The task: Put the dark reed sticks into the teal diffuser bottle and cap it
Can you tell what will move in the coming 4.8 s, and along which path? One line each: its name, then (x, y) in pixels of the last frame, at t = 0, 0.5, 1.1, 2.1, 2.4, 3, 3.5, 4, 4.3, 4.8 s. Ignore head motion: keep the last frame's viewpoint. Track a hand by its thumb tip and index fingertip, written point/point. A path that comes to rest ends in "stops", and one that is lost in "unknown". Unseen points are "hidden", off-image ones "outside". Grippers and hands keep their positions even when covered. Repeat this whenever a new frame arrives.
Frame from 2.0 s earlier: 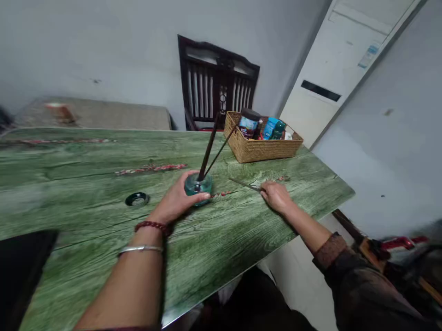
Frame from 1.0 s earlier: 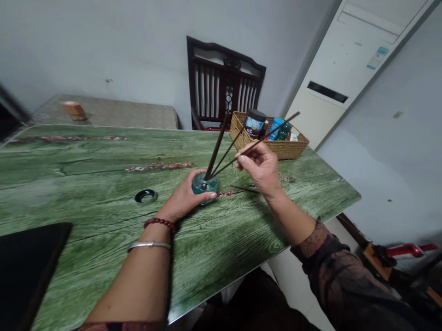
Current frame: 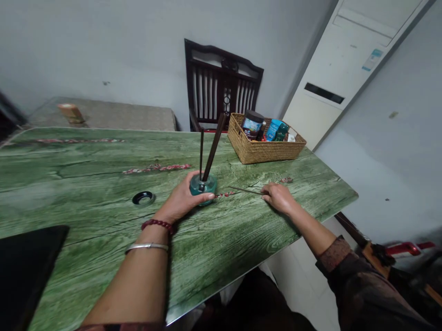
teal glass diffuser bottle: (203, 188) (203, 188) (202, 188) (194, 153) (198, 151) (198, 151) (198, 151) (198, 151) (198, 151) (196, 153)
dark reed stick: (256, 192) (269, 151) (214, 148) hidden hidden hidden hidden hidden hidden hidden
left hand: (213, 195)/(205, 174) (214, 195)/(205, 175) (213, 197)/(205, 174) (201, 156)/(191, 142) (198, 151)/(181, 138) (173, 178)/(151, 139) (180, 191)/(166, 164) (176, 184)/(166, 167) (199, 154)/(177, 140) (204, 150)/(194, 138)
right hand: (264, 197)/(262, 194) (260, 164)/(260, 162) (203, 167)/(207, 168) (224, 190)/(223, 189) (224, 189)/(223, 189) (239, 164)/(234, 141) (238, 181)/(234, 159) (232, 186)/(227, 171) (215, 189)/(212, 181) (214, 188)/(211, 182)

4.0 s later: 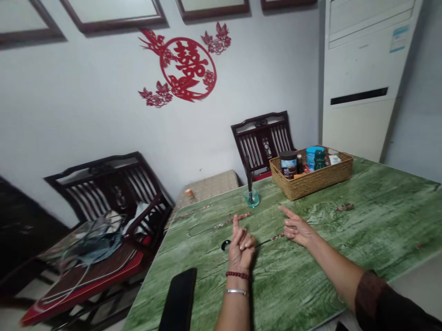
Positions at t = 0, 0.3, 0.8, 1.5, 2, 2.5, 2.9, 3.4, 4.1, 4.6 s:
teal glass diffuser bottle: (252, 199) (252, 199) (254, 197) (262, 229) (262, 240) (262, 236) (262, 236) (262, 236) (261, 235) (260, 233)
round silver and black ring cap: (226, 246) (226, 246) (226, 246) (226, 246) (226, 246) (232, 241) (228, 230) (250, 222) (261, 223) (260, 222)
dark reed stick: hidden hidden hidden hidden hidden (262, 191) (309, 206) (318, 204) hidden hidden
left hand: (244, 228)/(237, 215) (254, 200)/(240, 193) (259, 193)/(250, 186) (270, 239)/(262, 218) (236, 235)/(228, 224) (233, 240)/(235, 234) (233, 231)/(230, 220) (253, 229)/(247, 214) (262, 232)/(254, 225) (263, 229)/(256, 221)
right hand: (284, 221)/(278, 208) (272, 227)/(269, 219) (271, 226)/(269, 220) (261, 236)/(259, 207) (252, 230)/(253, 218) (251, 197)/(255, 206) (317, 208)/(316, 205) (323, 211)/(323, 202) (258, 249)/(255, 221) (259, 249)/(256, 224)

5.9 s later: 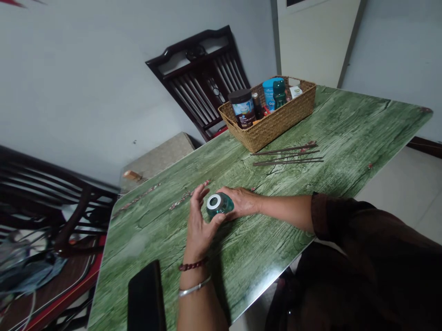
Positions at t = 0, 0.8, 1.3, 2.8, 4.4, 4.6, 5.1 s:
left hand: (224, 211)/(205, 186) (226, 205)/(206, 187) (220, 200)/(208, 193) (210, 248)/(196, 269) (185, 208)/(194, 190) (184, 210)/(187, 190) (218, 207)/(203, 188)
right hand: (222, 223)/(215, 197) (222, 220)/(215, 196) (220, 218)/(214, 193) (254, 211)/(275, 211) (219, 223)/(217, 193) stops

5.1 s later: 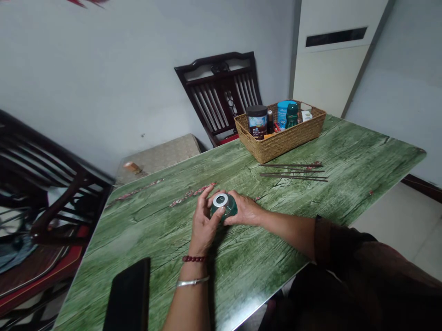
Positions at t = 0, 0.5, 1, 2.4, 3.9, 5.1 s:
teal glass diffuser bottle: (225, 206) (225, 208) (225, 207) (233, 204) stops
round silver and black ring cap: (220, 200) (187, 212) (185, 218) stops
dark reed stick: hidden hidden hidden (280, 170) (221, 169) (221, 169)
dark reed stick: hidden hidden hidden hidden (291, 176) (227, 169)
left hand: (226, 208)/(213, 188) (196, 212)/(190, 204) (216, 206)/(210, 188) (244, 213)/(235, 188) stops
right hand: (222, 225)/(224, 198) (222, 226)/(223, 197) (222, 228)/(222, 191) (279, 172)/(276, 171) (291, 176)/(289, 175) (229, 176)/(231, 173)

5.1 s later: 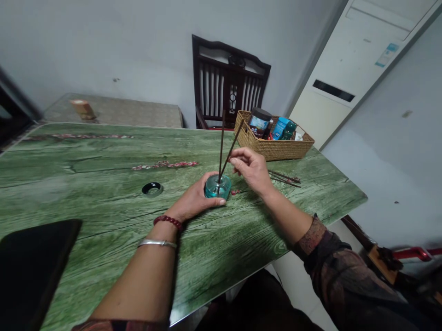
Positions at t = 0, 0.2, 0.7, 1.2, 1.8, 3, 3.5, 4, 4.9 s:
dark reed stick: hidden hidden (271, 182) (276, 153) (232, 150) (239, 163) (239, 163) hidden hidden
dark reed stick: hidden hidden hidden hidden hidden (274, 172) (262, 140) (225, 150) hidden
right hand: (231, 157)/(232, 156) (265, 160)/(262, 161) (271, 182)/(269, 182) (277, 149)/(275, 146) (227, 162)/(226, 159) (277, 174)/(275, 174) (257, 145)/(257, 148) (219, 162)/(224, 163) (277, 184)/(275, 180)

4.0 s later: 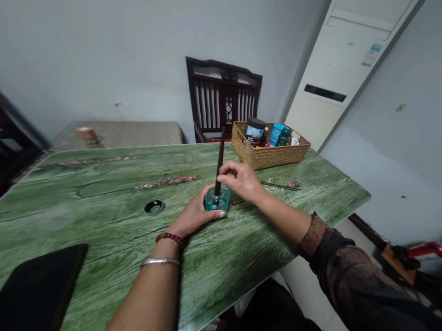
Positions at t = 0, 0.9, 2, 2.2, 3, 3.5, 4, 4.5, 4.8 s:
dark reed stick: hidden (267, 189) (226, 156) (217, 163) hidden hidden hidden hidden hidden
dark reed stick: (276, 185) (276, 185) (276, 185) (276, 185) (274, 187) (276, 187) (253, 141) (217, 166) (211, 165)
right hand: (215, 176)/(220, 176) (277, 190)/(275, 186) (221, 172)/(224, 171) (219, 185)/(221, 182) (275, 188)/(273, 185) (276, 189)/(271, 187) (243, 154)/(245, 153) (227, 187)/(225, 181) (244, 195)/(238, 193)

